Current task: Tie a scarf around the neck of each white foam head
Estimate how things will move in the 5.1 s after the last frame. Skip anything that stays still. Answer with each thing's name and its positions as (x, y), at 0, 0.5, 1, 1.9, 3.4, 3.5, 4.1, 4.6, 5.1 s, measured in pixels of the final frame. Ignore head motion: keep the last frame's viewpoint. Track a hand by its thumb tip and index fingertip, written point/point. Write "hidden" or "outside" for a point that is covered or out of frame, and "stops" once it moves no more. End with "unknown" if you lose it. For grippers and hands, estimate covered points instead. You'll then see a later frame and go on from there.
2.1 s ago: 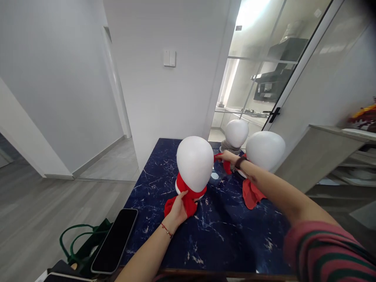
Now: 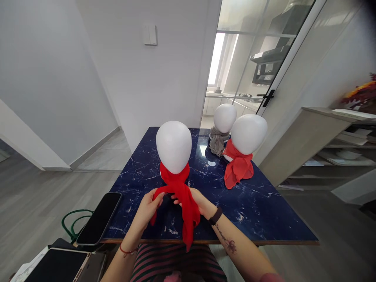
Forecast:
bright red scarf: (180, 190) (179, 189) (175, 184) (177, 180) (177, 181) (178, 181) (177, 178) (178, 180) (172, 178)
left hand: (168, 193)/(169, 195) (169, 189)/(173, 185) (172, 192)/(172, 196) (171, 185)/(176, 187) (172, 180)/(176, 184) (174, 179)/(177, 184) (177, 183)/(179, 185) (172, 191)/(171, 186) (152, 197)/(158, 193)
right hand: (181, 186)/(173, 191) (178, 198)/(172, 193) (181, 189)/(178, 186) (184, 176)/(182, 174) (185, 174)/(179, 173) (185, 173)/(179, 172) (187, 177)/(188, 175) (191, 178)/(189, 172) (195, 160)/(197, 161)

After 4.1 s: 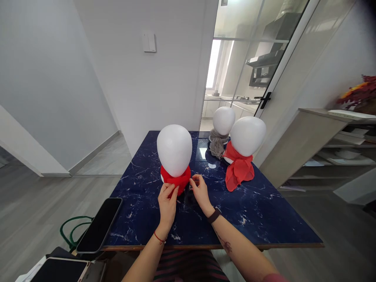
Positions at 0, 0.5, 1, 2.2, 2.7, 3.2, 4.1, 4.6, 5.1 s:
bright red scarf: (177, 182) (178, 184) (173, 182) (179, 194) (179, 191) (180, 193) (283, 233) (279, 223) (274, 215)
white foam head: (175, 150) (175, 150) (175, 150) (175, 150) (175, 152) (174, 152) (338, 175) (289, 176) (282, 170)
left hand: (178, 187)/(180, 188) (174, 195)/(172, 190) (153, 202)/(159, 198) (172, 188)/(171, 187) (162, 174)/(161, 167) (164, 173)/(166, 171) (261, 202)/(256, 187) (257, 195)/(252, 188) (244, 189)/(242, 184)
right hand: (188, 180)/(189, 178) (192, 181)/(190, 176) (196, 163)/(197, 163) (188, 187)/(188, 188) (193, 183)/(190, 169) (181, 183)/(185, 166) (292, 231)/(295, 210) (282, 216)/(283, 197) (281, 212)/(289, 195)

